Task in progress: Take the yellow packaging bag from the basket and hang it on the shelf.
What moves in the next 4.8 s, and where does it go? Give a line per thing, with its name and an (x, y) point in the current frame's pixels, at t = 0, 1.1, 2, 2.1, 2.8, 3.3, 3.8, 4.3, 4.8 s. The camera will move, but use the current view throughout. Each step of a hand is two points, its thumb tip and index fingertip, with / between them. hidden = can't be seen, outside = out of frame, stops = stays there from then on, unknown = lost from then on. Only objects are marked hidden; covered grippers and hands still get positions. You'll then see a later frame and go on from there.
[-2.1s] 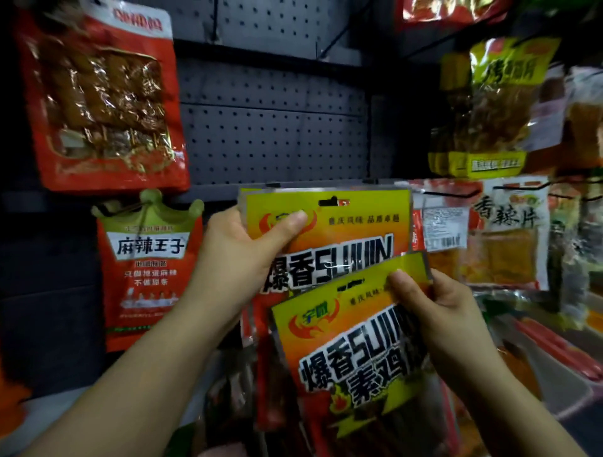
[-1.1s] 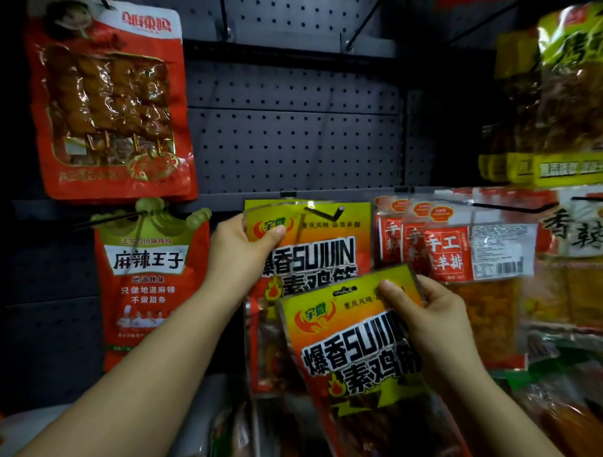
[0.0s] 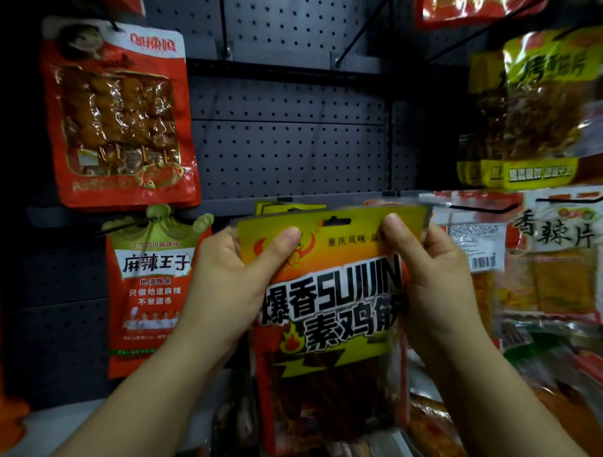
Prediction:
yellow snack bag: (332, 330) (302, 284) (293, 273) (292, 273) (355, 344) stops
yellow snack bag: hidden hidden hidden hidden hidden outside outside outside (385, 369)
left hand: (294, 233)/(297, 234) (267, 241)/(254, 256) (260, 311)/(253, 309) (260, 315)/(252, 310) outside outside outside outside (331, 286)/(346, 279)
right hand: (385, 223)/(379, 234) (338, 241)/(341, 258) (319, 310)/(317, 305) (320, 311)/(319, 306) outside outside outside outside (464, 397)/(478, 406)

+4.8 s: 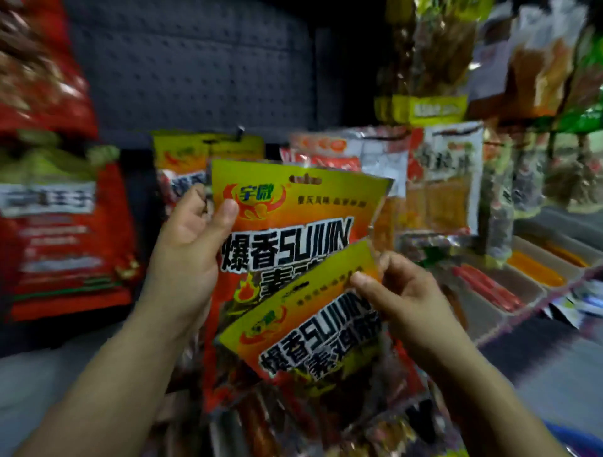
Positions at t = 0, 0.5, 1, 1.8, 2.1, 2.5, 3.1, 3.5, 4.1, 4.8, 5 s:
yellow snack bag: (290, 269) (231, 238) (240, 221) (226, 210) (230, 210) (203, 181) (203, 181) (203, 181) hidden hidden hidden
yellow snack bag: (325, 358) (270, 321) (283, 297) (259, 269) (266, 266) (254, 257) (235, 232) (241, 249) (228, 225) (227, 218) (225, 214)
left hand: (240, 200)/(251, 190) (185, 140)/(181, 126) (214, 130)/(203, 132) (192, 153)/(186, 151) (190, 157)/(185, 155) (179, 161)/(148, 144) (196, 131)/(208, 152) (203, 152)/(207, 162) (185, 173)/(183, 178) (207, 240)/(157, 216) (209, 239)/(174, 222)
right hand: (354, 284)/(365, 290) (304, 247)/(326, 263) (306, 225)/(327, 240) (273, 215)/(285, 232) (284, 218)/(298, 236) (291, 197)/(299, 217) (296, 152)/(286, 162) (284, 163)/(276, 177) (269, 193)/(269, 218) (259, 239)/(257, 228) (256, 239)/(252, 229)

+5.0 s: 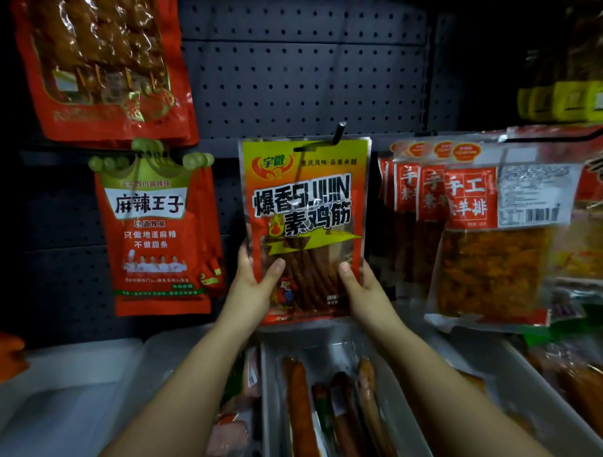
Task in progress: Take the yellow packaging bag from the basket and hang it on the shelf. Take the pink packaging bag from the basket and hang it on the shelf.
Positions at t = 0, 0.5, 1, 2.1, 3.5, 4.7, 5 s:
yellow snack bag: (307, 231) (305, 233) (319, 255) stops
yellow snack bag: hidden hidden hidden outside outside (308, 224) (308, 201)
left hand: (287, 257)/(255, 234) (278, 298)/(252, 269) (419, 411)/(432, 401) outside outside (277, 154)/(283, 154) (287, 137)/(287, 160)
right hand: (339, 262)/(335, 249) (340, 286)/(333, 277) (486, 433)/(480, 409) outside outside (423, 235)/(409, 237) (426, 212)/(409, 213)

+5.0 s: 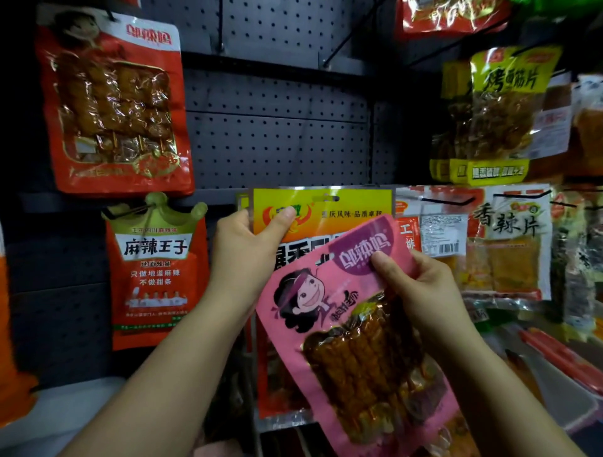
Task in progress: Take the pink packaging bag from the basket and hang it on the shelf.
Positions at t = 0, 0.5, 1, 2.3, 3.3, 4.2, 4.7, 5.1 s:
yellow snack bag: (301, 247) (296, 242) (281, 249) hidden hidden hidden (286, 239) (286, 239)
pink snack bag: (358, 344) (341, 337) (332, 330) outside outside outside (218, 43) (224, 104)
left hand: (289, 206)/(285, 219) (282, 228)/(274, 237) (264, 215)/(257, 223) outside outside outside (181, 23)/(182, 5) (189, 65)/(185, 69)
right hand: (377, 255)/(366, 255) (350, 258)/(345, 265) (331, 258)/(340, 258) outside outside outside (266, 24)/(260, 27) (260, 66)/(259, 82)

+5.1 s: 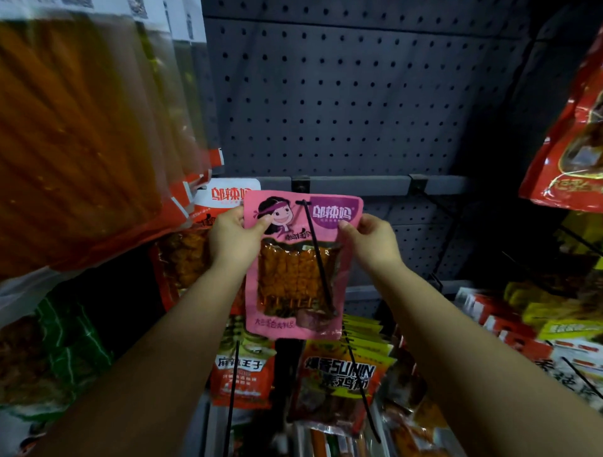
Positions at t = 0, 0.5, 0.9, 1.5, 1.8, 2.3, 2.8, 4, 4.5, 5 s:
pink snack bag: (300, 266) (307, 249) stops
pink snack bag: hidden hidden hidden outside outside outside outside (308, 385) (330, 388) (319, 360)
left hand: (268, 215)/(264, 210) (253, 241)/(237, 230) outside outside outside outside outside (260, 382)/(280, 377) (277, 391)/(288, 365) (269, 347)/(285, 349)
right hand: (340, 219)/(337, 225) (359, 245)/(366, 241) outside outside outside outside outside (418, 448)/(405, 440) (426, 444)/outside (413, 415)/outside

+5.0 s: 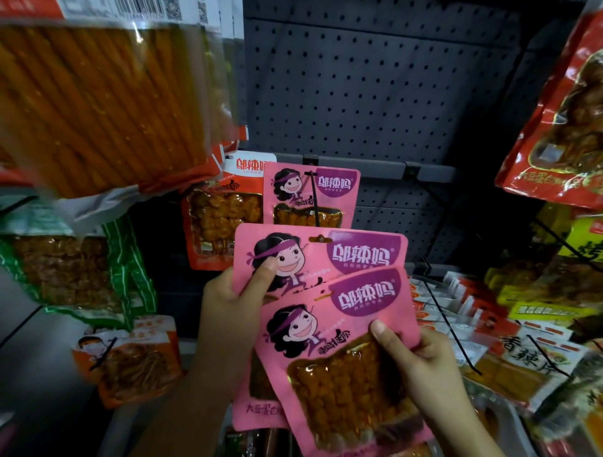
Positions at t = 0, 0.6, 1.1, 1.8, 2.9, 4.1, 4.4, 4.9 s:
pink snack bag: (306, 275) (301, 252) (291, 218) (300, 201) (316, 180) (316, 180) (316, 180) hidden
pink snack bag: (347, 372) (334, 338) (328, 298) (329, 284) (320, 323) (309, 261) (311, 240) (309, 229)
left hand: (272, 263)/(284, 267) (277, 243)/(282, 241) (283, 203)/(285, 204) (280, 195)/(263, 196) (294, 258)/(301, 254) (283, 220)/(280, 212) (281, 202)/(279, 195) (286, 235)/(264, 221)
right hand: (372, 326)/(391, 361) (356, 296)/(356, 318) (342, 249)/(342, 261) (348, 237)/(352, 239) (364, 245)/(359, 252) (347, 244)/(343, 248) (343, 215)/(341, 221) (340, 245)/(349, 241)

